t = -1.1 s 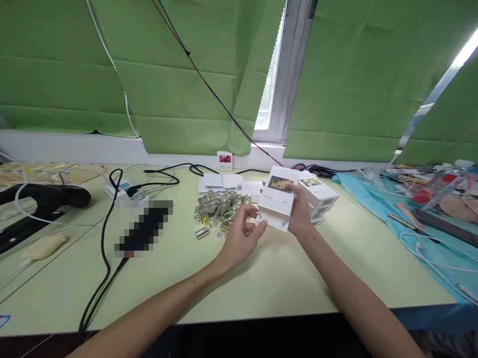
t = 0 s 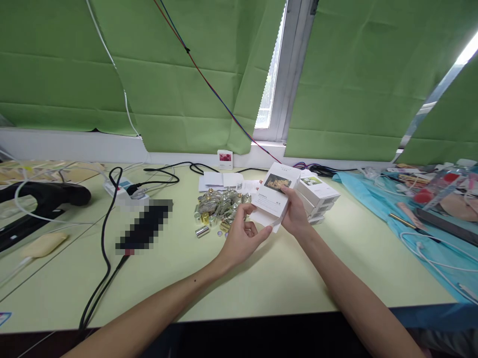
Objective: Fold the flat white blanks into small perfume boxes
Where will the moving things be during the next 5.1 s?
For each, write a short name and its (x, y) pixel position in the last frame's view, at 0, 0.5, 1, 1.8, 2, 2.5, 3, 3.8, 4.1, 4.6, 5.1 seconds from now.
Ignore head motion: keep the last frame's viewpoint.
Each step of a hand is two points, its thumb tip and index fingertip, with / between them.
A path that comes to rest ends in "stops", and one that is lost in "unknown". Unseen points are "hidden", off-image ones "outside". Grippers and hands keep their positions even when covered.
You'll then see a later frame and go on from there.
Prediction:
left hand: (270, 226)/(255, 214) (268, 223)/(254, 212) (266, 221)/(253, 213) (264, 219)/(251, 214) (264, 219)/(251, 214) (266, 220)/(252, 213) (263, 217)/(253, 212) (259, 213)/(253, 211) stops

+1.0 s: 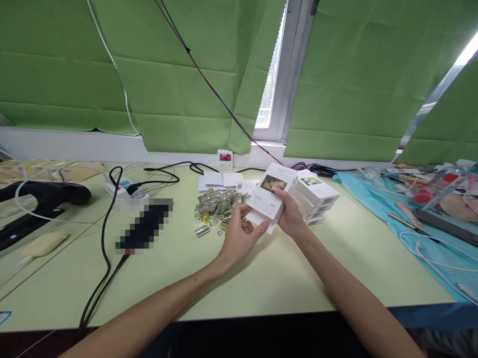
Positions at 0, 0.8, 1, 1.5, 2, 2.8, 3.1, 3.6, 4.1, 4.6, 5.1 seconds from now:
left hand: (266, 221)/(252, 213) (264, 219)/(251, 214) (264, 219)/(251, 214) (265, 220)/(251, 213) (263, 217)/(252, 212) (259, 213)/(253, 210) (260, 212)/(252, 210) (261, 212)/(250, 210) (260, 212)/(249, 210) (260, 212)/(248, 209) (264, 219)/(248, 204)

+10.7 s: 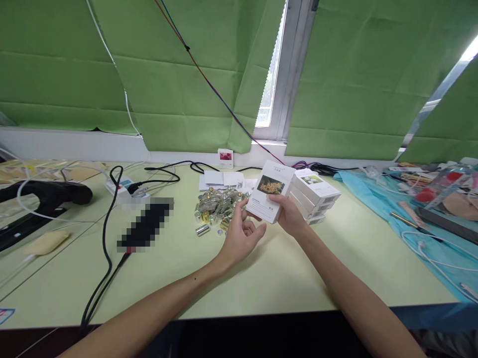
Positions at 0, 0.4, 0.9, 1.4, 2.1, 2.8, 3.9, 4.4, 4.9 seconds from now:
white perfume box with flower picture: (269, 191) (268, 192) (268, 192) (267, 192) (268, 192) (268, 191) (255, 201) stops
left hand: (265, 222)/(252, 202) (265, 222)/(251, 203) (264, 221)/(251, 203) (262, 219)/(252, 204) (257, 213)/(252, 205) (251, 208)/(250, 204) (257, 221)/(259, 210) (249, 215)/(254, 212) (252, 213)/(252, 210)
right hand: (268, 195)/(264, 183) (268, 195)/(264, 187) (267, 196)/(263, 189) (266, 197)/(262, 184) (266, 197)/(261, 191) (267, 194)/(263, 186) (255, 215)/(255, 187) stops

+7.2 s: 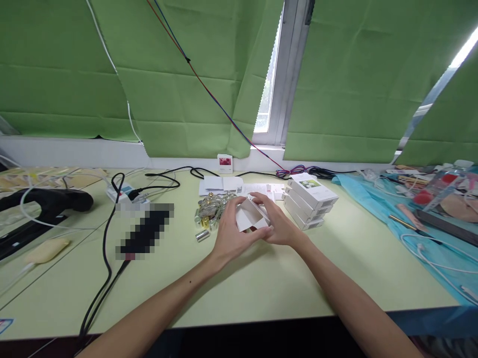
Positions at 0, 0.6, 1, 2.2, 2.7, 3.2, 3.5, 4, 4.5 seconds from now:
white perfume box with flower picture: (252, 215) (249, 216) (251, 218) (258, 232) stops
plain white flat cardboard insert: (232, 184) (232, 184) (232, 184) (232, 184) (229, 183) (229, 182) (230, 180) (231, 178) (239, 169)
left hand: (266, 227)/(248, 201) (263, 223)/(242, 204) (265, 225)/(243, 204) (276, 244)/(258, 217) (275, 240)/(258, 215) (275, 241)/(258, 216) stops
right hand: (259, 231)/(251, 196) (251, 237)/(249, 195) (272, 211)/(257, 191) (232, 186)/(234, 181) (233, 191)/(234, 185) (234, 192)/(235, 186) (234, 190)/(235, 184) (236, 182)/(238, 180) (252, 179)/(246, 176)

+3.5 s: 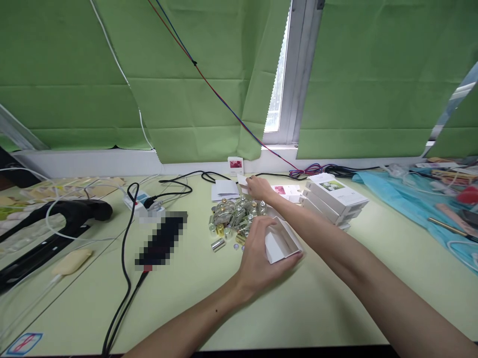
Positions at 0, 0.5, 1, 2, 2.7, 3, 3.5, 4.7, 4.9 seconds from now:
white perfume box with flower picture: (282, 240) (282, 240) (283, 239) (276, 229) (276, 224) (276, 223) (279, 222) (270, 214) (270, 215)
plain white flat cardboard insert: (243, 183) (244, 181) (253, 171) (288, 186) (285, 193) (288, 194) (287, 196) (290, 190) (290, 189)
left hand: (300, 254)/(279, 225) (300, 253)/(281, 226) (299, 252)/(281, 226) (289, 238)/(272, 216) (290, 238)/(271, 211) (290, 239)/(272, 211) (293, 244)/(272, 211) (271, 228)/(267, 202) (272, 228)/(268, 202)
right hand: (246, 192)/(248, 185) (249, 184)/(251, 182) (266, 181)/(259, 177) (291, 203)/(297, 184) (285, 208)/(295, 190) (286, 207)/(298, 193) (287, 202)/(295, 198) (299, 196)/(301, 192) (301, 193)/(302, 190)

